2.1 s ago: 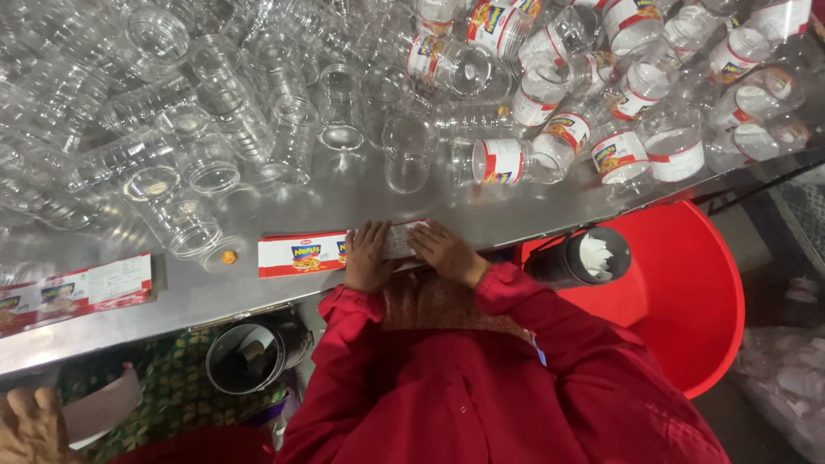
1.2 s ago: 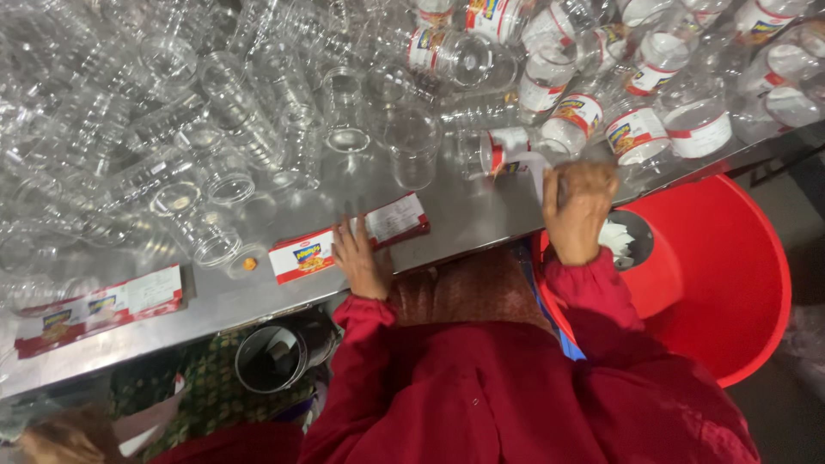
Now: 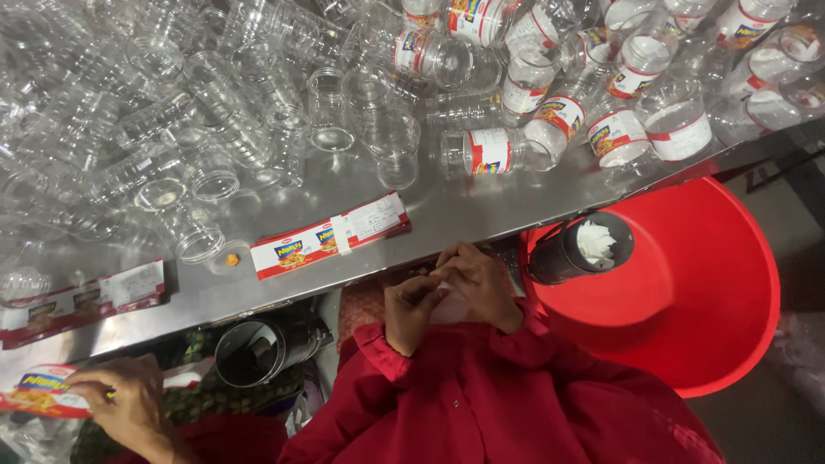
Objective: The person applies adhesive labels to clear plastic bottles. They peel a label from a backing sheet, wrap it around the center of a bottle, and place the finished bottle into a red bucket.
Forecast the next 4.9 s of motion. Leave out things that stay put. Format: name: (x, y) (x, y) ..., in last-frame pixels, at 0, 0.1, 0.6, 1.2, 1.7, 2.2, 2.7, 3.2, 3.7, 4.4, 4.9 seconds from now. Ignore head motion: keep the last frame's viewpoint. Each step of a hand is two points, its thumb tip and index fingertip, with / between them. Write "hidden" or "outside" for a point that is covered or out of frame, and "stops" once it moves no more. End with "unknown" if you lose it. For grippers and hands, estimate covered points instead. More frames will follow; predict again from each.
clear plastic bottle: (396, 150) (396, 150) (396, 150) (396, 150) (396, 150) (396, 150) (396, 150) (388, 126) (365, 213) (432, 312) (439, 317)
red and white printed label: (447, 303) (452, 295) (385, 268) (443, 326) (447, 323) (395, 309) (433, 273) (534, 254) (523, 253) (473, 321) (452, 320)
white backing sheet: hidden hidden hidden (477, 322) (489, 304) (592, 222) (591, 210) stops
left hand: (443, 292)/(443, 283) (443, 293)/(444, 281) (373, 283)/(342, 256) (446, 328)/(445, 319) (450, 327)/(461, 316) (385, 298)/(381, 301) (422, 245)/(426, 258) (413, 142)/(371, 104) (387, 243)/(352, 200) (409, 309)/(408, 265) (427, 321)/(416, 275)
right hand: (441, 274)/(439, 272) (453, 259)/(450, 263) (426, 314)/(420, 297) (461, 319)/(463, 308) (469, 314)/(470, 314) (595, 221)/(593, 217) (521, 260)/(504, 235) (551, 248)/(541, 249) (539, 241)/(533, 238) (486, 295)/(484, 293) (463, 292)/(466, 286)

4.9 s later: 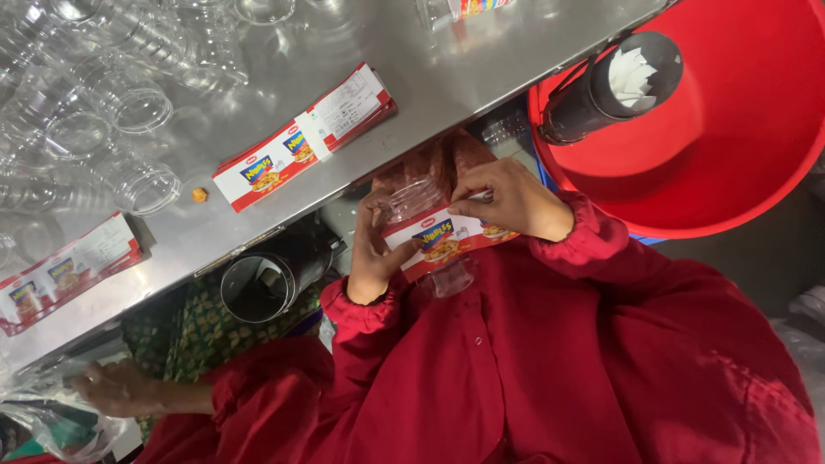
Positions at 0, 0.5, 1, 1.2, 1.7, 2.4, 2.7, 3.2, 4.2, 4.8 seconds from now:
clear plastic bottle: (432, 237) (433, 239) (402, 204) (380, 176) (398, 190) (401, 200) (411, 186) hidden hidden hidden
red and white printed label: (447, 237) (444, 236) (385, 199) (389, 190) (392, 192) (395, 206) (398, 193) hidden hidden hidden
red and white printed label: hidden hidden hidden hidden hidden hidden hidden (311, 143) (310, 127) outside
banded stack of red and white labels: (304, 137) (304, 137) (304, 137) (304, 137) (304, 137) (304, 137) (304, 137) (304, 137) (307, 142) (284, 135)
left hand: (418, 247)/(394, 197) (426, 250)/(404, 194) (163, 252)/(130, 216) (152, 263)/(113, 200) (217, 251)/(197, 250) (392, 242)/(383, 249) (354, 239)/(324, 222) (378, 150)/(315, 122) (359, 150)/(314, 93) (361, 152)/(305, 112)
right hand: (453, 211)/(456, 201) (456, 209)/(458, 188) (460, 221)/(442, 195) (436, 220)/(442, 173) (447, 215)/(432, 207) (440, 202)/(456, 131) (446, 212)/(442, 113) outside (389, 119)/(387, 115) (464, 55)/(455, 53)

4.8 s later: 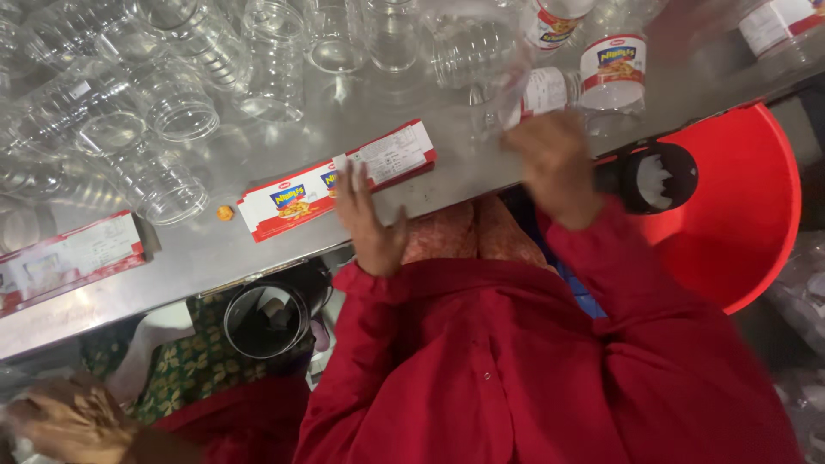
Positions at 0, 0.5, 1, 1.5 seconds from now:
red and white printed label: (512, 93) (473, 108) (340, 135) (365, 133)
white backing sheet: hidden (448, 177) (524, 94) (470, 245)
left hand: (402, 208)/(363, 165) (435, 188)/(416, 159) (322, 180)/(308, 171) (455, 253)/(452, 233)
right hand: (522, 143)/(513, 139) (468, 176)/(459, 167) (598, 120)/(604, 109) (464, 242)/(463, 218)

